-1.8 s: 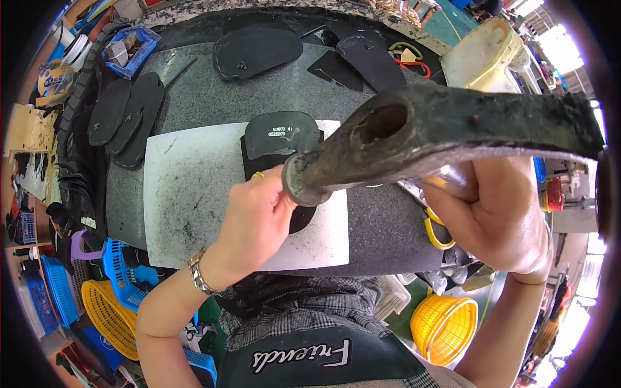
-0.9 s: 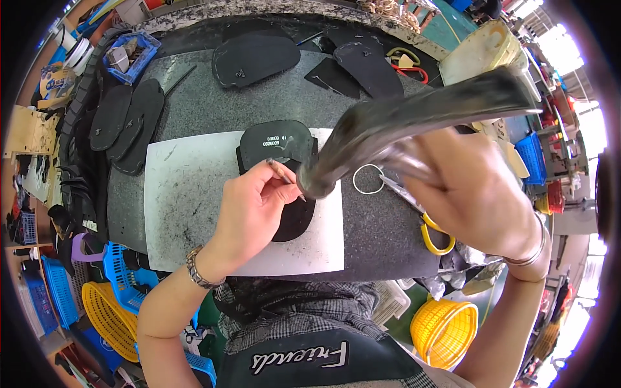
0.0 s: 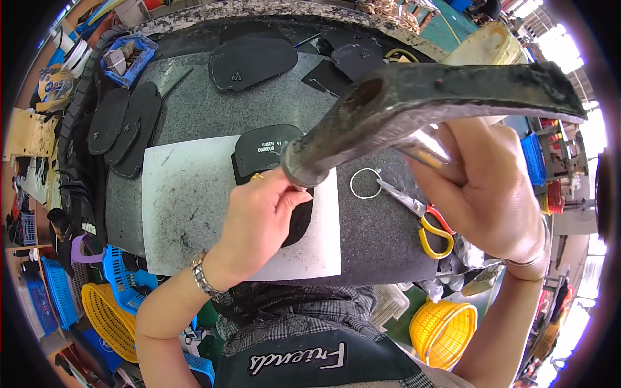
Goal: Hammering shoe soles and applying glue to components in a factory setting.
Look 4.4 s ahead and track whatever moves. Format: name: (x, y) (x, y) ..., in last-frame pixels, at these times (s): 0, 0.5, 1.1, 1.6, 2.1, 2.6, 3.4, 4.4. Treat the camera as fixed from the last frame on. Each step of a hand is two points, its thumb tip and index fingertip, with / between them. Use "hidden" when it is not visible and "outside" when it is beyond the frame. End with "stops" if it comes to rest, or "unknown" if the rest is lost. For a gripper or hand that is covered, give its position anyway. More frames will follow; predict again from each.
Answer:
metal cobbler's hammer: (403, 112) (376, 140) (375, 138) (378, 101) (383, 73) (391, 67) (341, 142) (390, 113)
small metal hole punch: (289, 177) (290, 170) (281, 160) (274, 153) hidden hidden (272, 205) (170, 184)
black shoe piece with printed label: (272, 167) (275, 161) (283, 188) (287, 191) (290, 189) (300, 184) (278, 180) (229, 167)
left hand: (299, 192)/(298, 188) (301, 186)/(296, 185) (300, 178)/(297, 169) (295, 169)/(291, 163) (295, 166)/(291, 167) (298, 163)/(295, 156) (277, 219)/(275, 192) (183, 182)/(199, 185)
right hand: (419, 173)/(405, 137) (408, 183)/(405, 159) (408, 177)/(399, 152) (407, 163)/(395, 125) (410, 137)/(392, 95) (422, 146)/(400, 102) (377, 174)/(381, 154) (384, 151)/(408, 150)

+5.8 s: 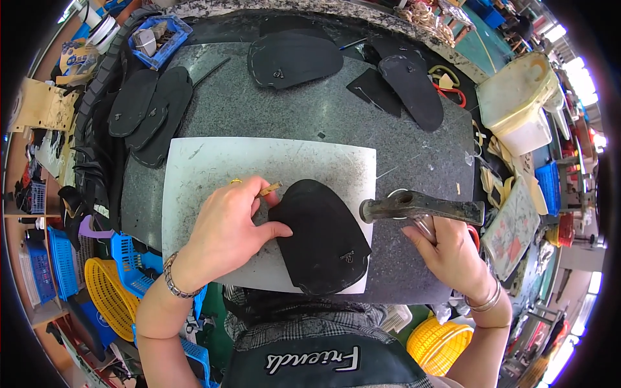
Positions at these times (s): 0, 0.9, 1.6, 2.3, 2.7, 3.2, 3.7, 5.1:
metal cobbler's hammer: (417, 208) (417, 215) (396, 222) (390, 222) (413, 232) (441, 275) (411, 275) (456, 253)
small metal hole punch: (269, 190) (234, 173) (289, 257) (294, 253) (307, 271) hidden hidden hidden
black shoe piece with printed label: (320, 238) (265, 224) (302, 228) (297, 228) (292, 226) (294, 228) (300, 226) (291, 223)
left hand: (284, 233)/(264, 204) (255, 221)/(250, 168) (301, 263)/(309, 257) (306, 269)/(304, 263) (310, 280)/(310, 273) (312, 270)/(309, 269) (315, 265)/(317, 263) (321, 263)/(326, 254)
right hand: (410, 236)/(417, 212) (413, 244)/(418, 224) (395, 241)/(405, 227) (395, 239)/(400, 223) (398, 268)/(395, 232) (432, 278)/(428, 264) (423, 287)/(415, 271) (437, 272)/(439, 251)

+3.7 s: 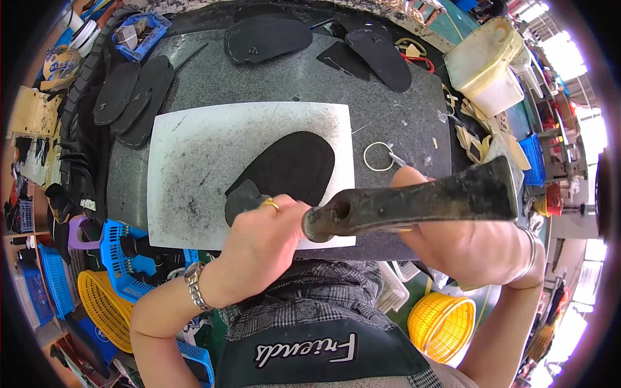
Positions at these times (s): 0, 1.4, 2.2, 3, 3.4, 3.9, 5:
metal cobbler's hammer: (398, 209) (436, 168) (407, 185) (409, 148) (428, 133) (402, 127) (398, 114)
black shoe piece with printed label: (281, 181) (272, 178) (278, 175) (293, 201) (297, 203) (276, 163) (308, 201)
left hand: (300, 222)/(302, 217) (307, 217)/(310, 207) (306, 201)/(312, 194) (313, 185)/(310, 176) (313, 176)/(313, 165) (319, 180)/(314, 173) (327, 161)/(324, 152)
right hand: (413, 222)/(401, 201) (423, 193)/(418, 164) (406, 201)/(400, 176) (424, 181)/(411, 152) (423, 171)/(410, 136) (422, 162)/(412, 136) (422, 146)/(419, 125)

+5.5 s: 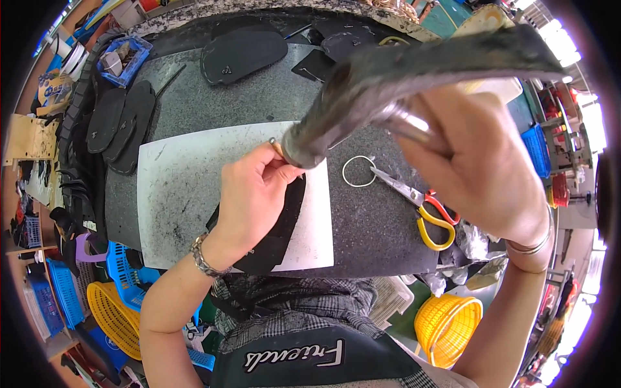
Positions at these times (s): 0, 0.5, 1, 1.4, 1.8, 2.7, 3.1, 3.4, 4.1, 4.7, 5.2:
metal cobbler's hammer: (388, 85) (379, 55) (351, 133) (370, 149) (355, 203) (349, 207) (366, 210) (402, 173) (421, 178) (381, 202) (411, 166)
small metal hole punch: (278, 148) (281, 150) (266, 199) (256, 234) (261, 216) (265, 207) (274, 214) (273, 212) (276, 210) (283, 204) (290, 199)
black shoe piece with printed label: (283, 213) (286, 210) (281, 207) (271, 176) (264, 174) (270, 173) (268, 175) (260, 174) (259, 173) (268, 171) (260, 170)
left hand: (300, 169)/(293, 165) (296, 161)/(292, 160) (283, 174)/(266, 147) (233, 230)/(263, 213) (270, 230)/(272, 220) (277, 223)/(272, 222) (287, 227)/(279, 222) (284, 226)/(280, 220) (290, 226)/(290, 214) (295, 223)/(295, 216) (304, 223)/(300, 212)
right hand: (412, 140)/(399, 106) (403, 121)/(386, 82) (384, 158)/(383, 144) (381, 175)/(383, 157) (370, 214)/(369, 202) (361, 217)/(347, 196) (360, 225)/(342, 203) (388, 208)/(376, 157) (413, 212)/(419, 157) (373, 216)/(355, 196) (390, 193)/(364, 148)

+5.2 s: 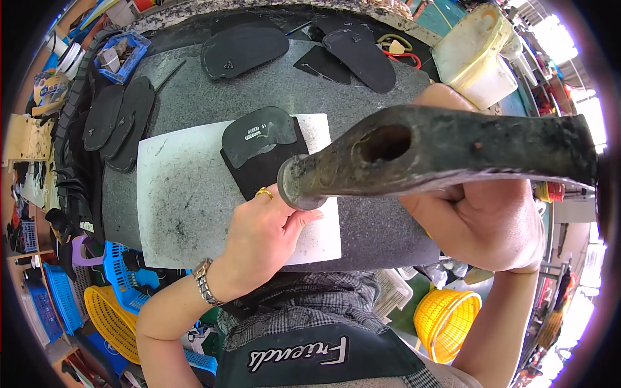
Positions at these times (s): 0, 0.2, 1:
metal cobbler's hammer: (427, 153) (412, 191) (416, 135)
left hand: (311, 216)/(308, 204) (313, 205)/(308, 201) (310, 201)/(309, 192)
right hand: (406, 180)/(383, 135) (399, 187)/(384, 180) (403, 176)/(385, 127)

